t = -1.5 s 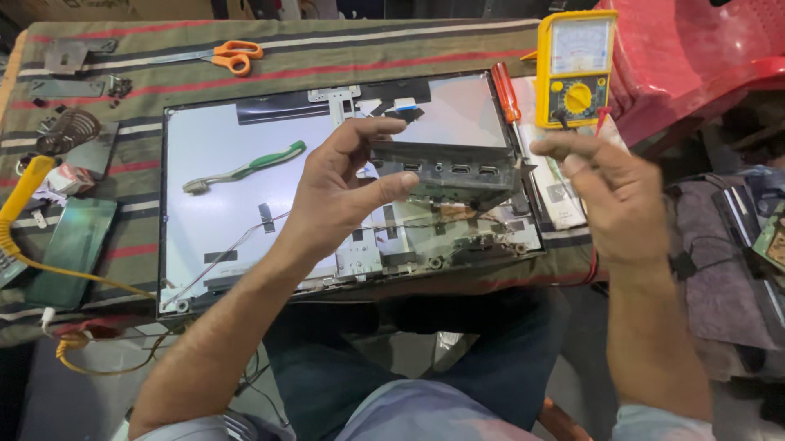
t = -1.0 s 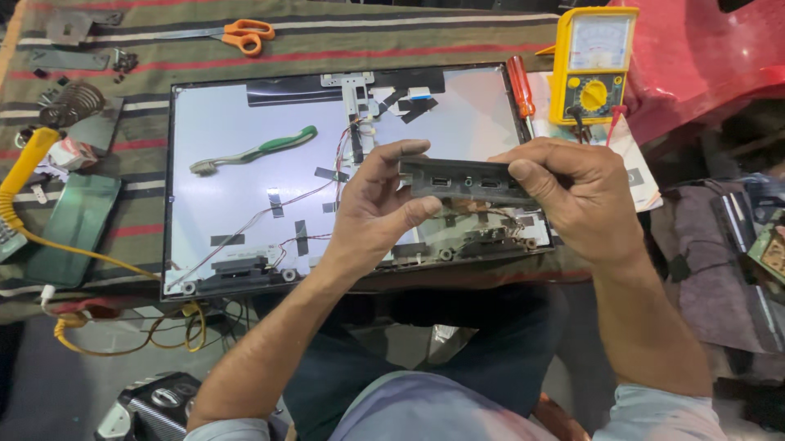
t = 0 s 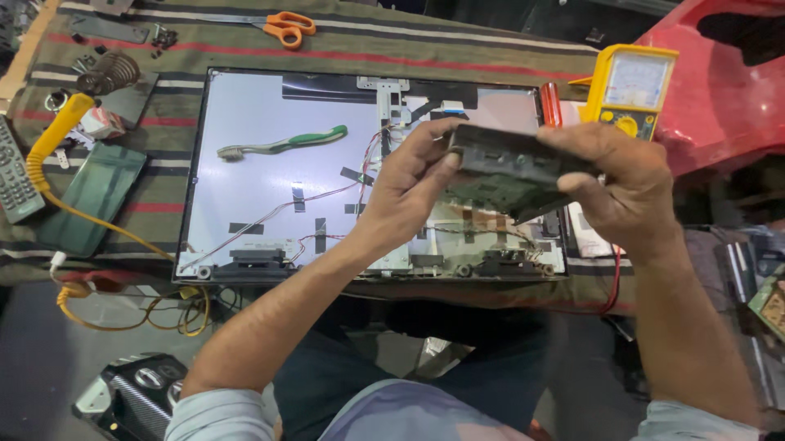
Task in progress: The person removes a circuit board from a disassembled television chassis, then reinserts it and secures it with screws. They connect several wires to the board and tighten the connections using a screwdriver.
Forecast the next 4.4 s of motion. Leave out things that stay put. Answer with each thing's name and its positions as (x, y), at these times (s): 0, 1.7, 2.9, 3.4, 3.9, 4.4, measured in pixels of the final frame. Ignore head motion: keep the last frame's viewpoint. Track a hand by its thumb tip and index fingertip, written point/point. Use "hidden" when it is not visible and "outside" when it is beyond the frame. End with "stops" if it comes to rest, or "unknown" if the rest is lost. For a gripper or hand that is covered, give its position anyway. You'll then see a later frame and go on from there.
green circuit board with black port brackets: (513, 172) (289, 127) (387, 171) (380, 172) (397, 179) (400, 188)
left hand: (459, 158)/(474, 126) (255, 64)/(248, 74) (463, 117)/(471, 96) (444, 108)/(450, 100) (446, 103)/(444, 91) (451, 103)/(450, 88)
right hand: (548, 185)/(554, 138) (551, 249)/(547, 239) (536, 203)/(537, 193) (472, 113)/(476, 105) (472, 96)/(473, 85) (469, 105)/(471, 90)

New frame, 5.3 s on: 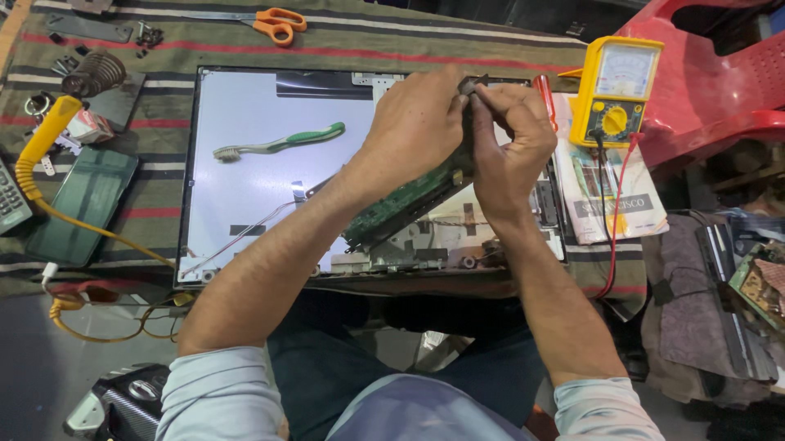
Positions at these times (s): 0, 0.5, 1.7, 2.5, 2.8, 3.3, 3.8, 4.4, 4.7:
green circuit board with black port brackets: (411, 186) (406, 176) (395, 184) (392, 189) (394, 189) stops
orange-handled screwdriver: (548, 113) (548, 113) (548, 113) (548, 113) (531, 130) (541, 116) (491, 85) (466, 90) (464, 92)
left hand: (458, 101)/(450, 94) (463, 98)/(459, 94) (455, 137)/(447, 134) (445, 140)/(447, 138) (448, 138)/(450, 136) (451, 140)/(447, 141) (450, 138)/(451, 141) stops
right hand: (476, 100)/(478, 88) (473, 100)/(477, 92) (463, 133)/(463, 139) (547, 170)/(566, 174) (545, 171)/(555, 174) (558, 144)/(562, 139) (521, 65)/(504, 81) (500, 75)/(488, 92) (497, 75)/(484, 93)

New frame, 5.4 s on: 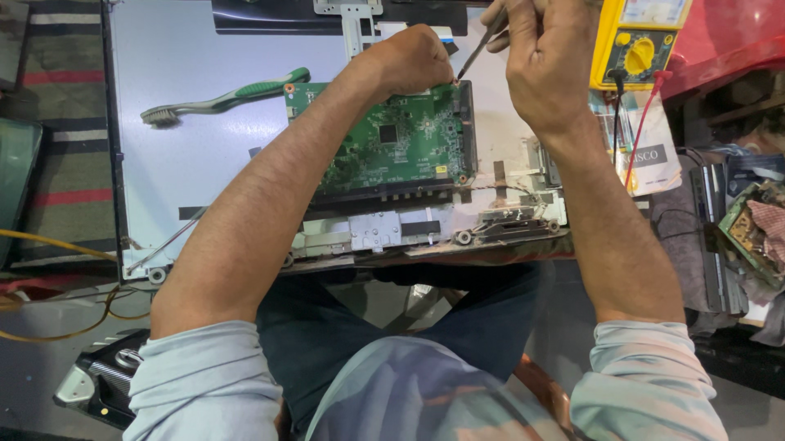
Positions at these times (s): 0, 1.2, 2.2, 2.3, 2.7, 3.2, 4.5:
green circuit board with black port brackets: (386, 138) (386, 139) (385, 140) (384, 140) (385, 140) (384, 141) (367, 145)
orange-handled screwdriver: (497, 22) (530, 27) (513, 39) (504, 40) (510, 40) (500, 39) (543, 87)
left hand: (446, 75)/(445, 83) (441, 76)/(434, 89) (443, 78)/(439, 82) (439, 76)/(434, 85) (445, 77)/(437, 84) (436, 79)/(429, 85) (431, 86)/(433, 84)
right hand: outside/(499, 9) (524, 10)/(506, 15) (519, 8)/(502, 16) (516, 5)/(498, 16) (515, 8)/(500, 24) (513, 4)/(495, 19) (605, 69)/(582, 80)

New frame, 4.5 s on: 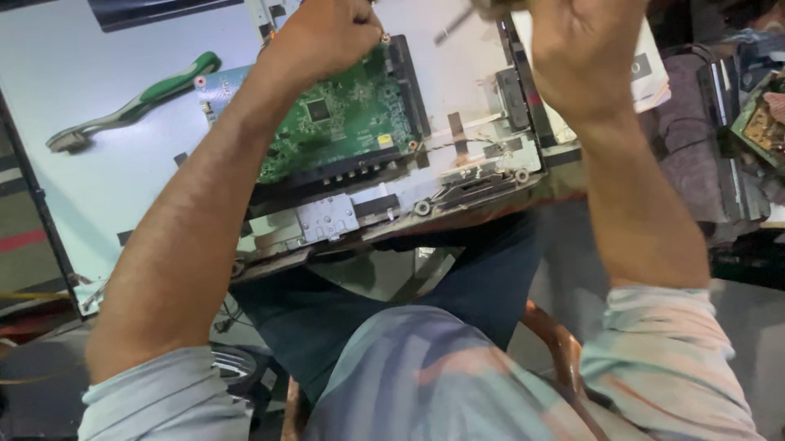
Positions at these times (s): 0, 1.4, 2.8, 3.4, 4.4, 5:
orange-handled screwdriver: (472, 10) (618, 21) outside outside (413, 0) (462, 22)
small metal screw: hidden (497, 118) (259, 18) (247, 34) (295, 79) hidden
left hand: (373, 34)/(376, 30) (473, 176)/(464, 170) (201, 21)/(235, 17) (207, 36)/(241, 32) (180, 79)/(215, 97) (265, 160)/(261, 178)
right hand: outside (592, 25)/(572, 42) outside outside outside/(411, 9) (492, 7)/(472, 23)

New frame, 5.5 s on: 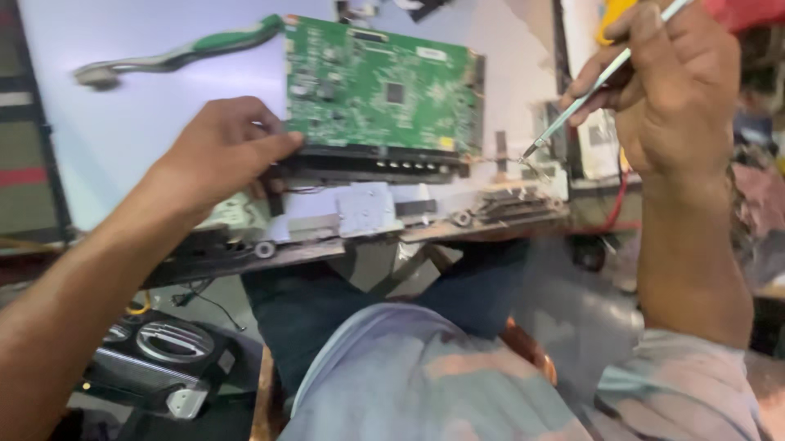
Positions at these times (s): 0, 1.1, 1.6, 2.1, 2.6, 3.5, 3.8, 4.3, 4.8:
green circuit board with black port brackets: (384, 96) (385, 92) (391, 87) (444, 53) (436, 80) (473, 56) (476, 62) (472, 58) (475, 49)
orange-handled screwdriver: (632, 51) (621, 75) (607, 70) outside stops
left hand: (296, 140)/(285, 148) (286, 126)/(284, 129) (286, 125)/(287, 118) (317, 76)/(328, 71) (355, 27)/(373, 6) outside outside outside outside
right hand: (647, 20)/(619, 50) (555, 126)/(544, 134) (576, 91)/(562, 104) (570, 78)/(576, 48) (416, 28)/outside outside (445, 1)/outside outside outside

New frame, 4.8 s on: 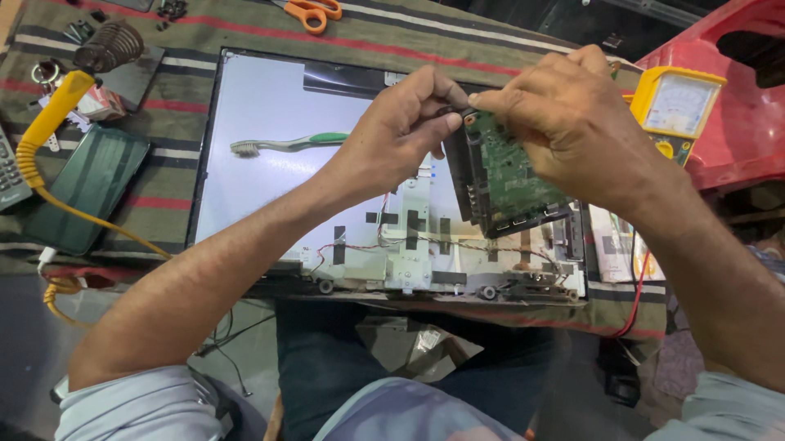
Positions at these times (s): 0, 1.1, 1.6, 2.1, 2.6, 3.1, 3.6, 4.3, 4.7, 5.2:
green circuit board with black port brackets: (509, 168) (490, 170) (488, 183) (467, 143) (468, 146) (472, 159) (461, 170) (459, 181) (464, 182) (465, 184)
orange-handled screwdriver: (542, 113) (542, 113) (542, 113) (542, 113) (542, 113) (542, 160) (542, 193) (615, 190) (688, 196) (688, 222)
left hand: (457, 118)/(460, 109) (434, 106)/(435, 109) (427, 130)/(420, 132) (411, 112)/(406, 118) (415, 112)/(408, 124) (393, 166)/(391, 172) (382, 182)/(380, 190) (384, 210)/(382, 214) (391, 213)/(390, 219) (394, 214)/(389, 222)
right hand: (506, 125)/(476, 107) (465, 129)/(449, 117) (447, 135)/(440, 92) (495, 136)/(515, 95) (485, 141)/(485, 119) unknown

